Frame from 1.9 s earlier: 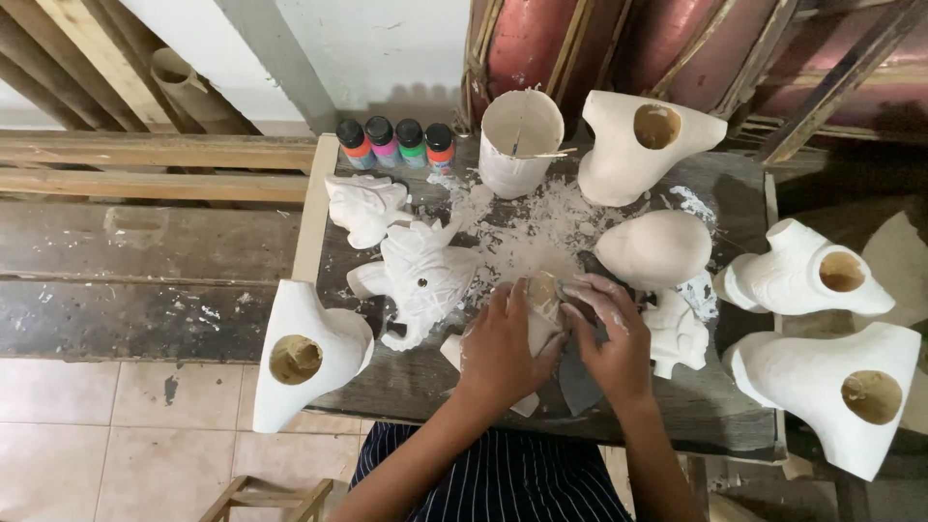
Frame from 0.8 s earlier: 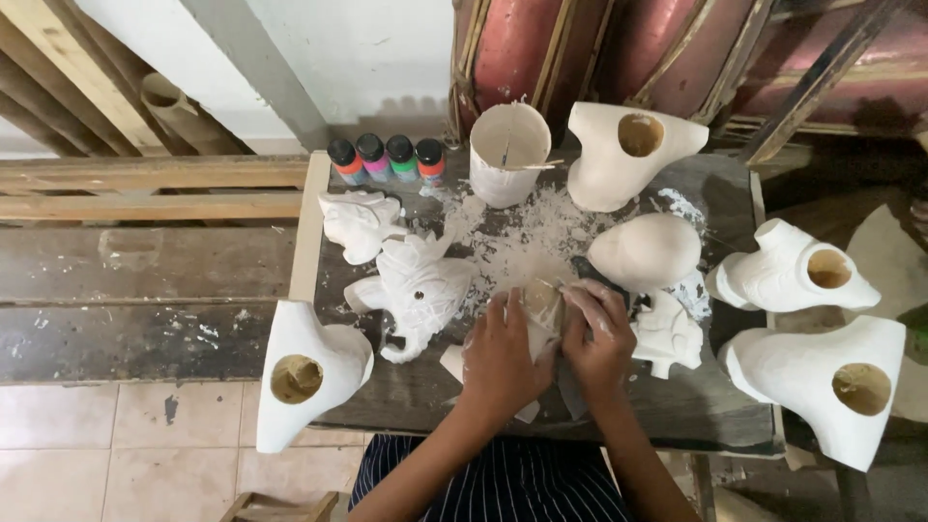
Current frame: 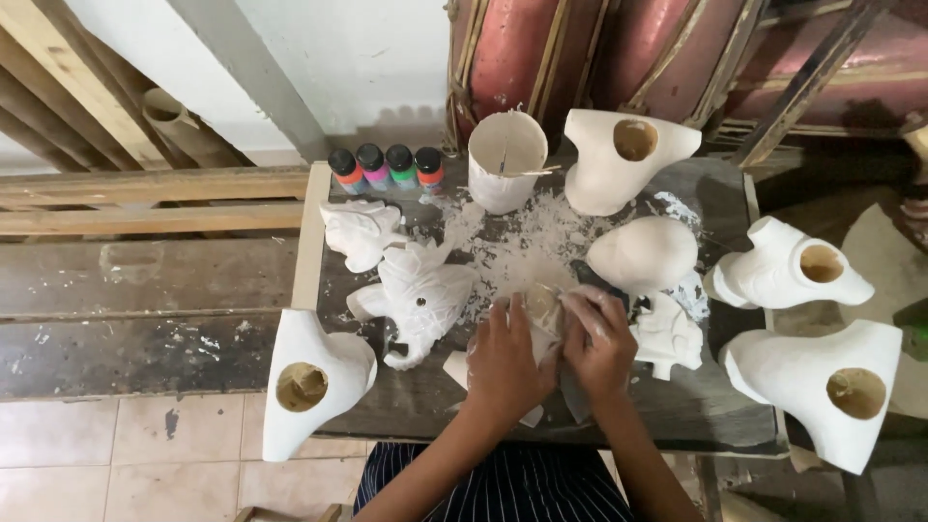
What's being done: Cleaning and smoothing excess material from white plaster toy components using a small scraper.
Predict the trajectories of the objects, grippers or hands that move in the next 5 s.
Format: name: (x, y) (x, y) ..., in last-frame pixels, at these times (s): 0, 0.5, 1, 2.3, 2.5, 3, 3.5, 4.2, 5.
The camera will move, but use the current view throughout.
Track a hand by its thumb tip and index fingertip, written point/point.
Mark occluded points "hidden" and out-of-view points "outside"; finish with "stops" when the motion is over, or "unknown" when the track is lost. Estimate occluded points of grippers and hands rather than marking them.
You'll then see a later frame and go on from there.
small scraper: (555, 294) (546, 324) (538, 315) (540, 297) (546, 314) (543, 294) (544, 318) (556, 328) (548, 280)
right hand: (574, 298)/(562, 296) (564, 326)/(546, 321) (560, 320)/(538, 317) (555, 310)/(534, 308) (567, 320)/(546, 320) (560, 308)/(543, 308) (567, 322)/(539, 319) (578, 336)/(554, 333) (562, 278)/(542, 282)

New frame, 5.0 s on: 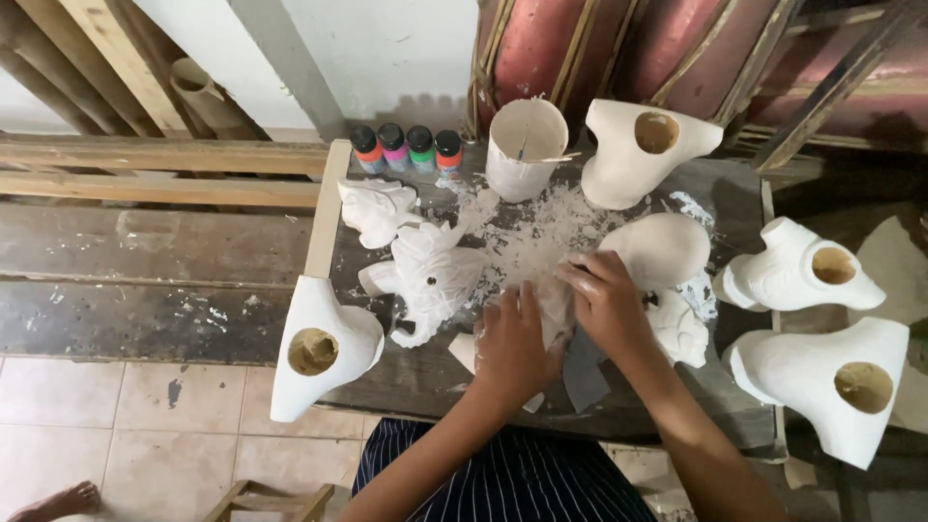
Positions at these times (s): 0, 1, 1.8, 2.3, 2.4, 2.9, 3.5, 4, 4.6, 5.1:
small scraper: (560, 271) (561, 283) (559, 310) (574, 297) (564, 306) (567, 304) (544, 288) (555, 280) (552, 286) (573, 298)
right hand: (574, 270)/(553, 273) (574, 290)/(556, 290) (578, 318)/(554, 315) (590, 300)/(574, 299) (582, 312)/(565, 311) (585, 314)/(565, 309) (551, 288)/(534, 293) (566, 287)/(551, 291) (563, 295)/(551, 304) (599, 306)/(573, 300)

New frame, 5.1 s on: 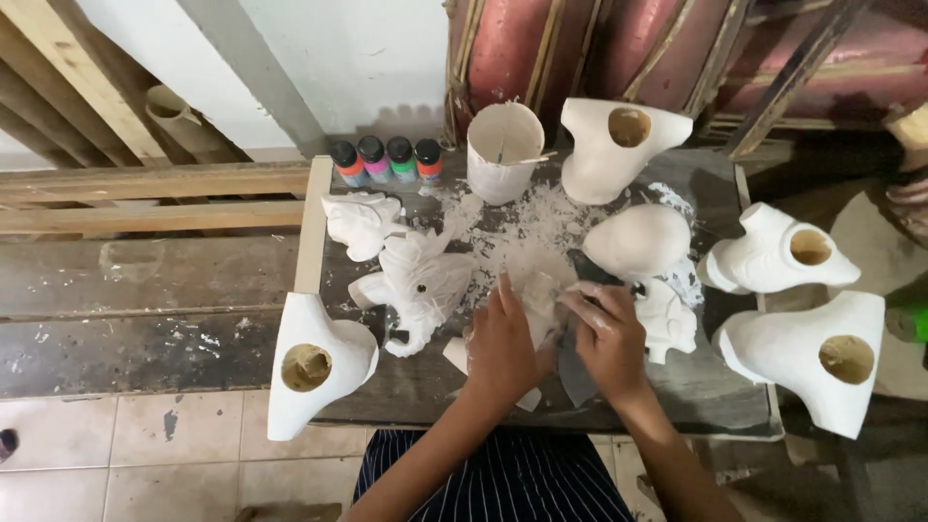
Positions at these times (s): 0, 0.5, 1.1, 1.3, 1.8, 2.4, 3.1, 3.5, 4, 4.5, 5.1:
white plaster torso piece: (526, 334) (527, 333) (527, 332) (526, 332) (525, 328) (524, 330) (523, 314) (530, 313) (525, 316) (516, 330) (514, 360)
left hand: (554, 341)/(502, 276) (556, 340)/(501, 277) (553, 341)/(503, 277) (551, 341)/(500, 276) (557, 358)/(497, 286) (559, 359)/(506, 297) (540, 338)/(505, 272) (544, 340)/(512, 273) (550, 354)/(509, 275) (552, 353)/(506, 281) (508, 326)/(526, 321)
right hand: (585, 300)/(560, 296) (570, 304)/(547, 303) (578, 297)/(557, 294) (578, 295)/(558, 290) (564, 303)/(561, 268) (542, 355)/(526, 303) (640, 306)/(644, 241) (599, 306)/(595, 251) (593, 341)/(564, 306) (585, 363)/(566, 319) (597, 367)/(595, 272)

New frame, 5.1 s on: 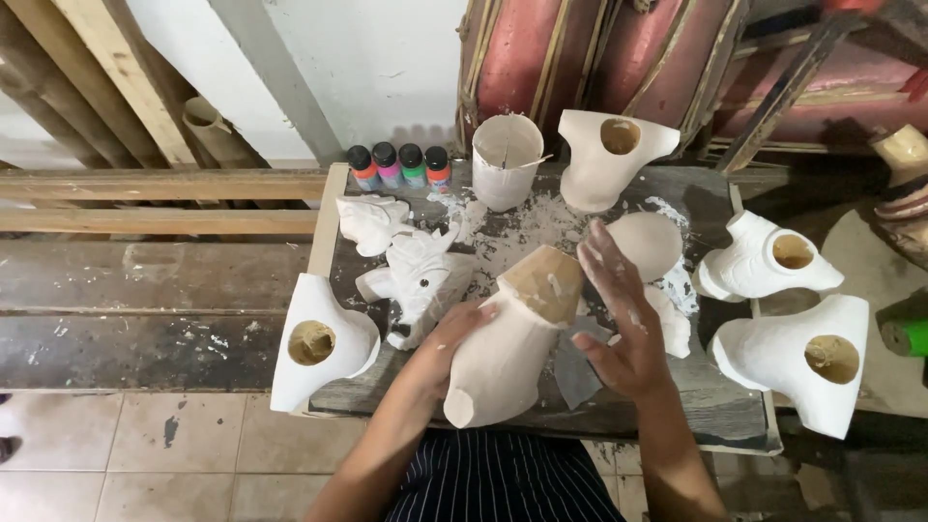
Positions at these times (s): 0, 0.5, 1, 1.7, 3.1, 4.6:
white plaster torso piece: (506, 342) (493, 347) (525, 319) (508, 243) (470, 265) (462, 258)
left hand: (501, 308)/(519, 308) (494, 307)/(502, 300) (478, 256)/(491, 288) (527, 270)/(482, 233) (500, 265)/(488, 249) (510, 299)/(493, 254)
right hand: (579, 336)/(579, 248) (567, 365)/(558, 262) (572, 280)/(537, 286) (581, 285)/(523, 276) (547, 302)/(557, 301) (547, 323)/(546, 310)

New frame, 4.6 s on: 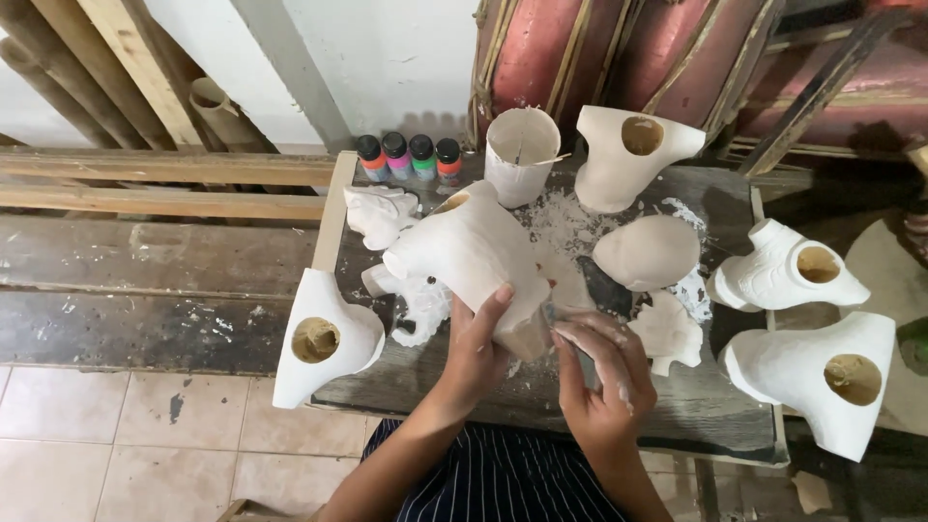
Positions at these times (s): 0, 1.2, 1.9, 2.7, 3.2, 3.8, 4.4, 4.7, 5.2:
white plaster torso piece: (476, 264) (462, 255) (485, 269) (477, 266) (495, 272) (492, 273) (497, 270) (494, 272) (472, 275)
small scraper: (548, 318) (541, 327) (555, 329) (547, 335) (559, 331) (553, 328) (558, 325) (559, 326) (565, 327)
left hand: (524, 308)/(508, 261) (508, 291)/(483, 247) (514, 301)/(511, 254) (509, 297)/(510, 248) (526, 301)/(533, 255) (517, 296)/(529, 251) (502, 289)/(538, 255) (509, 298)/(525, 247) (522, 328)/(499, 268)
right hand: (561, 335)/(561, 322) (564, 343)/(545, 333) (571, 346)/(553, 340) (569, 351)/(548, 341) (576, 339)/(564, 334) (580, 341)/(556, 331) (575, 337)/(559, 329) (581, 338)/(564, 330) (593, 342)/(571, 332)

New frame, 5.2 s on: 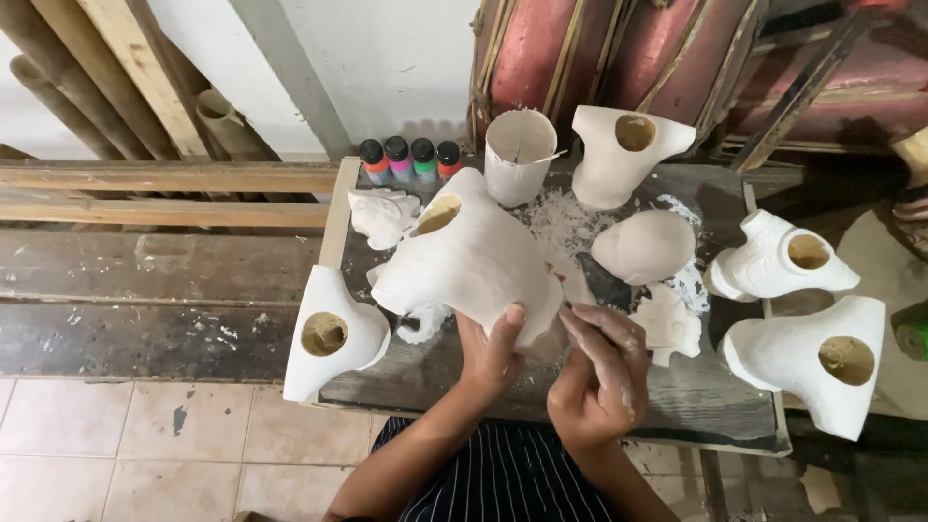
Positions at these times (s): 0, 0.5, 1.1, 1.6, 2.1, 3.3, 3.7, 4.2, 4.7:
white plaster torso piece: (473, 262) (457, 266) (453, 265) (480, 242) (463, 195) (497, 232) (496, 232) (506, 242) (477, 227)
small scraper: (563, 309) (548, 319) (547, 309) (611, 285) hidden (549, 299) (545, 309) (553, 290) (546, 309)
left hand: (521, 310)/(499, 257) (510, 309)/(491, 262) (506, 312)/(495, 260) (456, 255)/(527, 245) (449, 257)/(510, 200) (458, 256)/(542, 226) (452, 242)/(545, 235) (467, 245)/(538, 216) (451, 227)/(506, 212)
right hand: (590, 323)/(568, 313) (569, 334)/(550, 323) (568, 323)/(556, 312) (619, 297)/(630, 269) (489, 374)/(490, 364) (568, 315)/(560, 310) (561, 322)/(550, 313) (581, 300)/(564, 294) (568, 320)/(556, 317)

